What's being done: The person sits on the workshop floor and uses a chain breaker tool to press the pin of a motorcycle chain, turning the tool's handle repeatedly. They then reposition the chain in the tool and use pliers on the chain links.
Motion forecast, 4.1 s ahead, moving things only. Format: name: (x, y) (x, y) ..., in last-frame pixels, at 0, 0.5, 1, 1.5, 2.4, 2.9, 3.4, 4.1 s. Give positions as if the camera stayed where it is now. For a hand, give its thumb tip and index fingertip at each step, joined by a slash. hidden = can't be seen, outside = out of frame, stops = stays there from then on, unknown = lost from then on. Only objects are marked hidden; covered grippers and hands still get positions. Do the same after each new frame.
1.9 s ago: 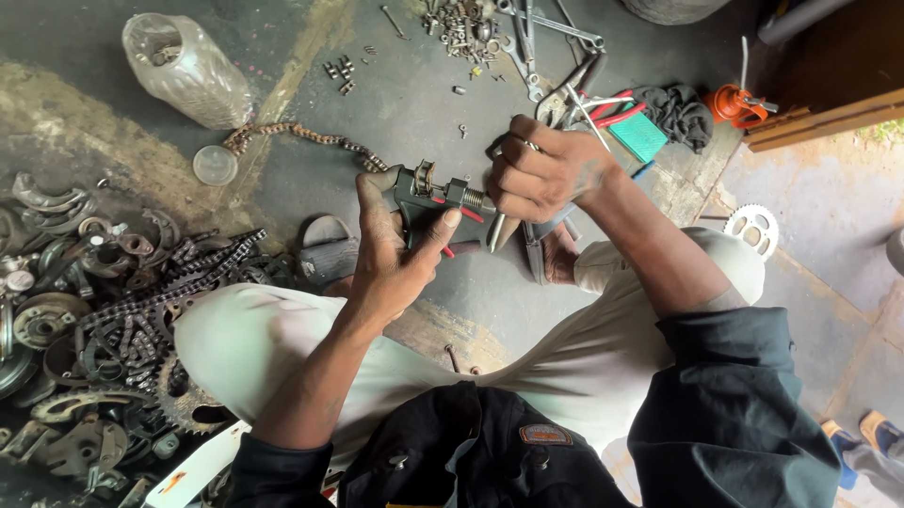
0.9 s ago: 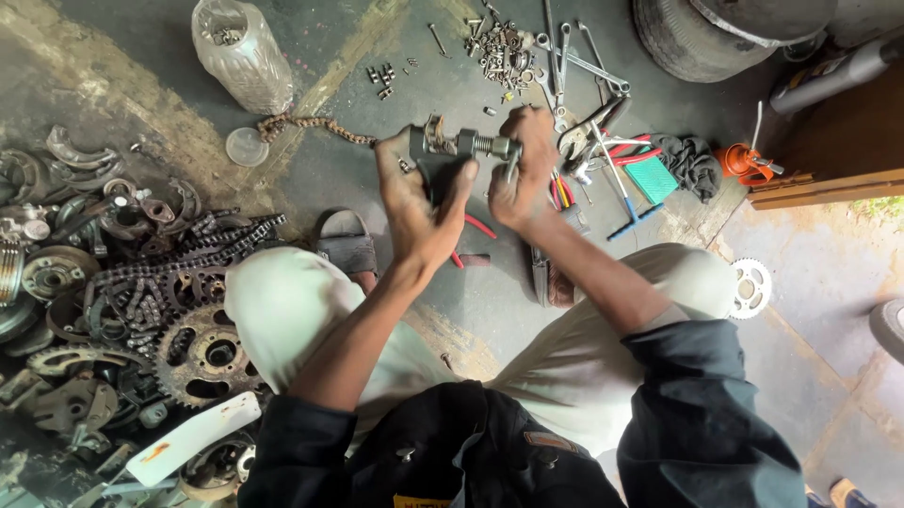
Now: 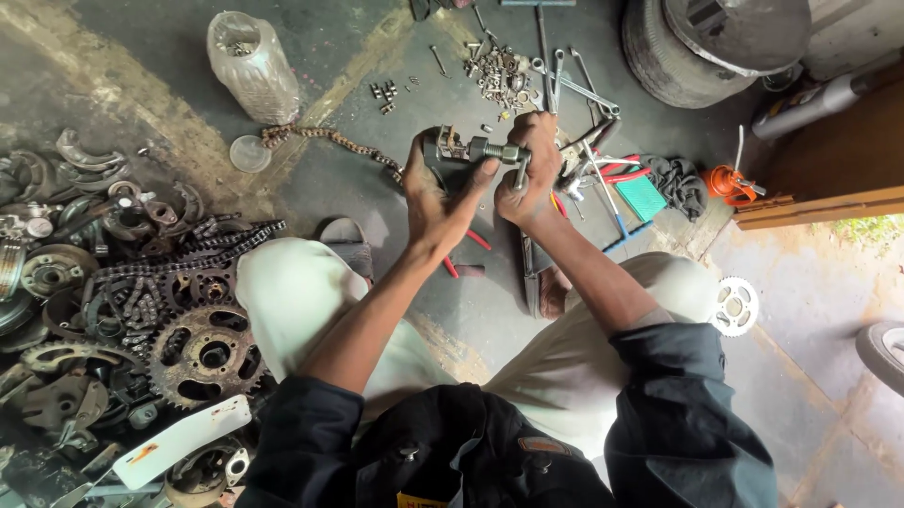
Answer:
chain breaker tool with T-handle: (463, 152) (466, 134) (446, 144) (453, 165) (452, 176) (464, 183) (473, 187) (454, 126)
long rusty motorcycle chain: (384, 161) (376, 169) (372, 166) (382, 154) (399, 140) (408, 141) (426, 147) (378, 137)
left hand: (493, 167)/(458, 136) (494, 137)/(449, 100) (470, 156)/(415, 108) (459, 167)/(430, 130) (450, 169)/(425, 169) (464, 182)/(440, 175) (484, 200)/(448, 182) (477, 147)/(415, 110)
right hand: (510, 167)/(510, 150) (547, 105)/(507, 150) (487, 185)/(525, 94) (495, 217)/(497, 142) (497, 216)/(505, 154) (507, 223)/(511, 158) (508, 201)/(520, 165) (526, 110)/(510, 147)

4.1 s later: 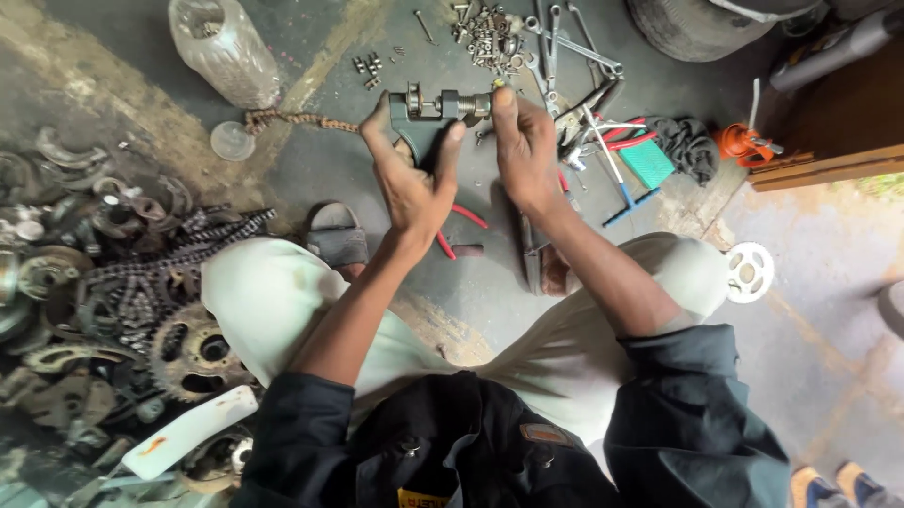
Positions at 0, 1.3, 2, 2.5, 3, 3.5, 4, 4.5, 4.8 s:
chain breaker tool with T-handle: (435, 113) (449, 131) (449, 164) (460, 181) (455, 171) (449, 114) (465, 67) (449, 66) (449, 70)
long rusty motorcycle chain: (353, 130) (376, 152) (364, 134) (384, 135) (393, 129) (379, 156) (378, 162) (374, 161) (366, 171)
left hand: (460, 136)/(391, 99) (466, 140)/(414, 111) (463, 180)/(421, 153) (472, 198)/(433, 161) (475, 190)/(433, 152) (457, 109)/(424, 105) (474, 73)/(440, 49) (464, 80)/(397, 21) (463, 81)/(405, 26)
right hand: (512, 93)/(499, 132) (522, 78)/(510, 136) (493, 207)/(487, 150) (515, 164)/(512, 161) (502, 140)/(511, 127) (506, 93)/(499, 109) (513, 77)/(513, 68) (506, 82)/(484, 58) (544, 37)/(486, 89)

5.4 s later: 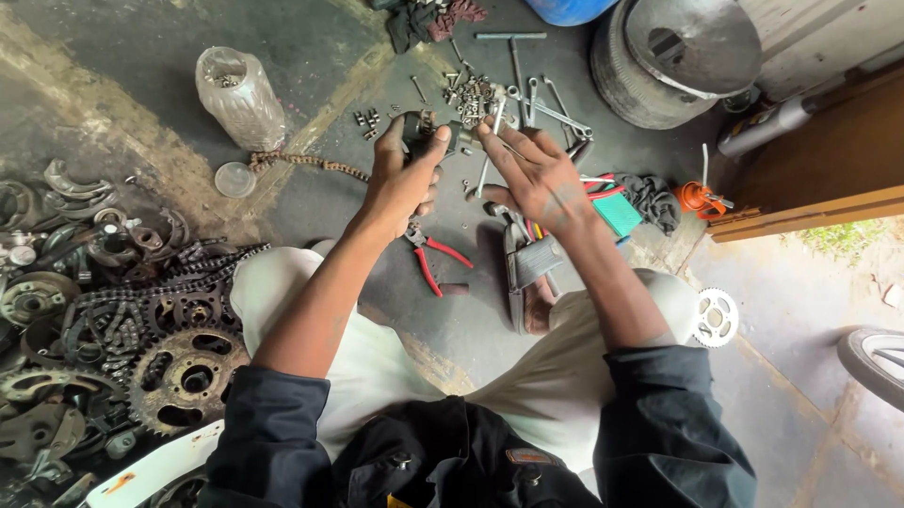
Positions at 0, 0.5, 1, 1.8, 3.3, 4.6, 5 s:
chain breaker tool with T-handle: (432, 133) (454, 146) (456, 144) (412, 122) (447, 167) (454, 178) (457, 177)
long rusty motorcycle chain: (360, 175) (373, 160) (379, 139) (351, 128) (368, 190) (363, 170) (367, 167)
left hand: (447, 126)/(432, 137) (466, 139)/(455, 148) (465, 144)/(463, 130) (447, 128)/(427, 110) (432, 147)/(440, 134) (429, 153)/(440, 134) (417, 152)/(438, 130)
right hand: (484, 192)/(490, 121) (486, 206)/(490, 145) (500, 147)/(481, 138) (433, 142)/(438, 118) (490, 195)/(502, 131) (508, 173)/(509, 142) (503, 198)/(498, 158)

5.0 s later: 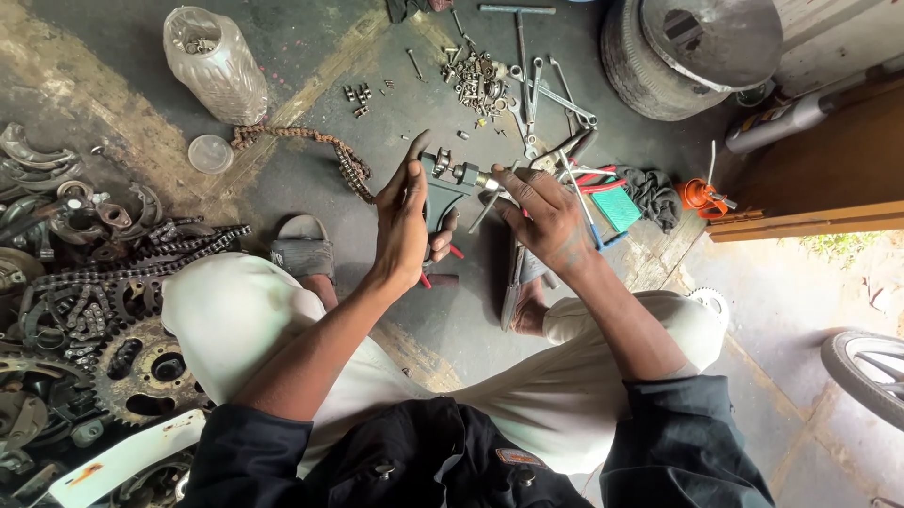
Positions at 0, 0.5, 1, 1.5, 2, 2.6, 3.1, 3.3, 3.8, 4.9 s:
chain breaker tool with T-handle: (452, 183) (453, 186) (456, 188) (456, 182) (459, 182) (510, 200) (513, 200) (522, 201) (504, 237) (514, 213)
long rusty motorcycle chain: (353, 169) (356, 170) (359, 167) (365, 161) (376, 163) (382, 177) (386, 180) (421, 207) (344, 146) (407, 207)
small steel chain pin: hidden hidden hidden hidden hidden hidden hidden (479, 130) (467, 155) (467, 155)
left hand: (409, 157)/(433, 130) (417, 162)/(440, 138) (424, 164)/(445, 142) (416, 159)/(441, 141) (419, 170)/(442, 146) (480, 212)/(488, 180) (464, 189)/(469, 177) (417, 139)/(417, 128) (371, 120)/(369, 123) (416, 78)/(396, 62)
right hand: (501, 206)/(498, 165) (498, 210)/(496, 165) (506, 184)/(510, 144) (507, 201)/(510, 154) (482, 216)/(492, 158) (546, 160)/(514, 181) (557, 157)/(518, 179) (561, 159)/(518, 181) (547, 186)/(508, 199) (553, 176)/(518, 184)

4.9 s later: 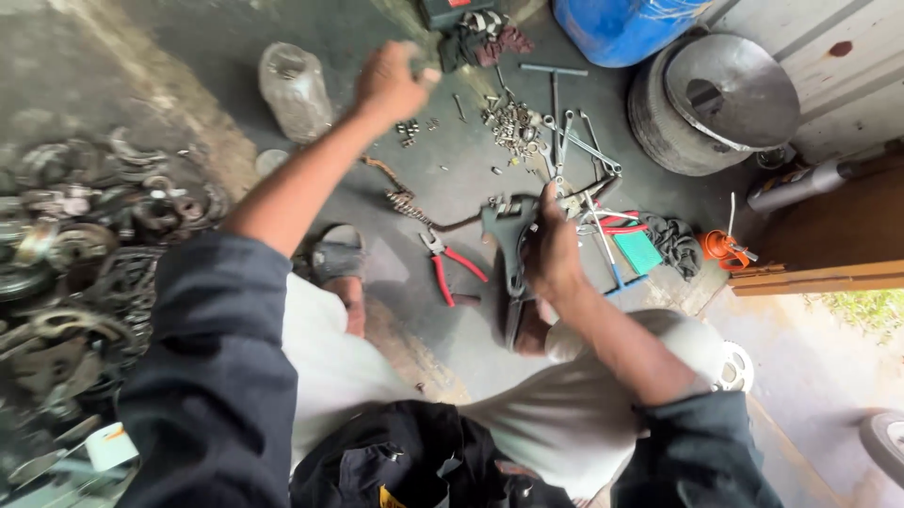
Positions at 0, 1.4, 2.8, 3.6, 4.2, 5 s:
chain breaker tool with T-handle: (511, 222) (457, 191) (446, 218) (441, 192) (440, 192) (448, 201)
long rusty motorcycle chain: (403, 203) (373, 170) (359, 148) (366, 154) (358, 161) (356, 156)
left hand: (431, 73)/(412, 54) (487, 203)/(469, 195) (475, 238)/(451, 208) (466, 209)/(447, 184) (467, 205)/(445, 181) (475, 220)/(454, 191)
right hand: (555, 188)/(519, 192) (496, 208)/(504, 201) (502, 231)/(495, 192) (477, 230)/(480, 206) (481, 263)/(468, 254) (515, 198)/(505, 159)

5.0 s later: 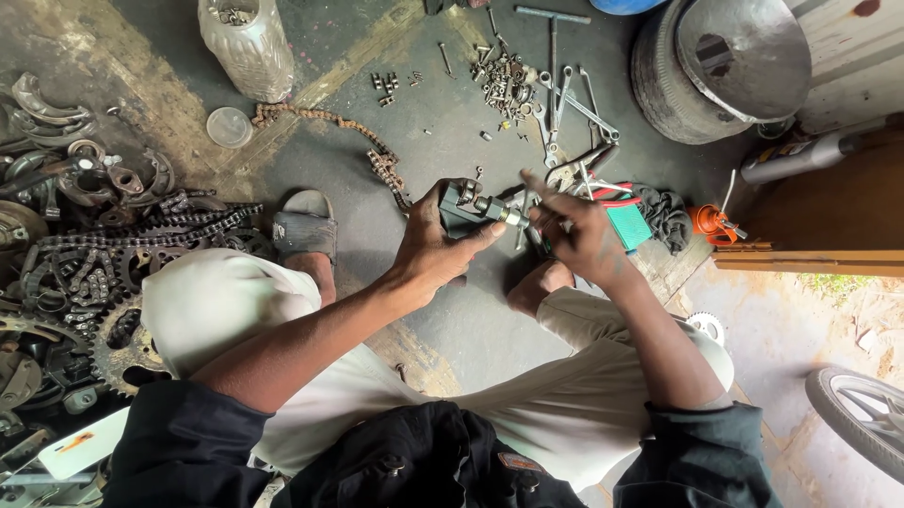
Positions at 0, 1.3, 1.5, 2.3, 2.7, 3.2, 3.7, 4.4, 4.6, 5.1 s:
chain breaker tool with T-handle: (473, 210) (473, 212) (471, 208) (475, 213) (470, 206) (470, 204) (474, 210) (477, 214) (472, 212) (497, 239)
left hand: (504, 231)/(479, 200) (502, 233)/(476, 205) (498, 229)/(474, 204) (501, 236)/(476, 205) (499, 235)/(472, 190) (496, 239)/(470, 195) (498, 240)/(471, 196) (497, 240)/(468, 207) (500, 239)/(471, 208) (516, 270)/(496, 198)
right hand: (539, 207)/(530, 169) (528, 232)/(515, 198) (516, 271)/(504, 246) (529, 234)/(535, 202) (513, 282)/(499, 250) (521, 270)/(508, 222) (554, 240)/(523, 211) (536, 233)/(531, 211) (539, 250)/(544, 234) (516, 250)/(507, 225)

